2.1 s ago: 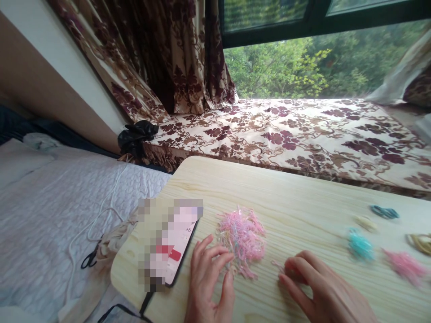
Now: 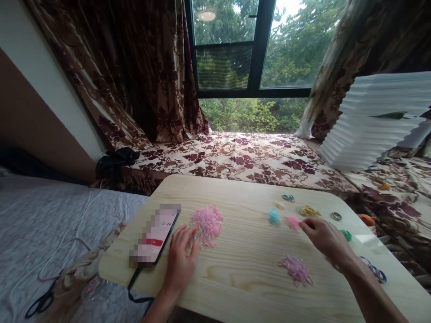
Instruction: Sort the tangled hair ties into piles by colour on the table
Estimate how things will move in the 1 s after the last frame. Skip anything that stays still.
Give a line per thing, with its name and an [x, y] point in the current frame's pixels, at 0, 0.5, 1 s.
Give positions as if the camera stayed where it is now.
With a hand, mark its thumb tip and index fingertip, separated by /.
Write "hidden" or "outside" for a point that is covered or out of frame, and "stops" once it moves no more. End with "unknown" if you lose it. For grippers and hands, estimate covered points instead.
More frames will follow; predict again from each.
right hand: [295, 227]/[299, 222] [301, 220]/[302, 228] [237, 232]/[237, 234]

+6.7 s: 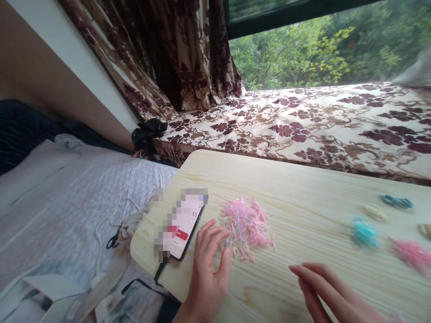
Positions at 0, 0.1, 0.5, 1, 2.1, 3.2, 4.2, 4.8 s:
small pale yellow hair tie: hidden hidden hidden hidden [266, 246] hidden hidden [379, 219]

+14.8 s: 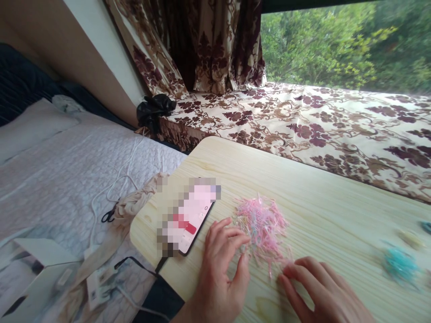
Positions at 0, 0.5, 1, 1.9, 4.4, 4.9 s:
small pink hair tie: hidden hidden [294, 273] outside hidden hidden

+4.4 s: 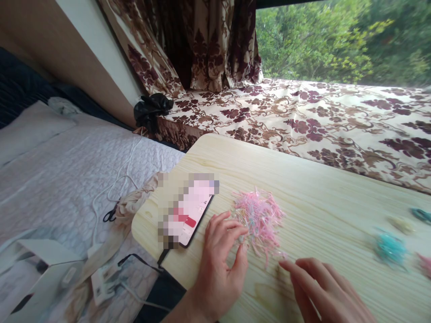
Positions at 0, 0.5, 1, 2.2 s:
small lilac hair tie: [283, 257] [283, 257] [285, 265] outside

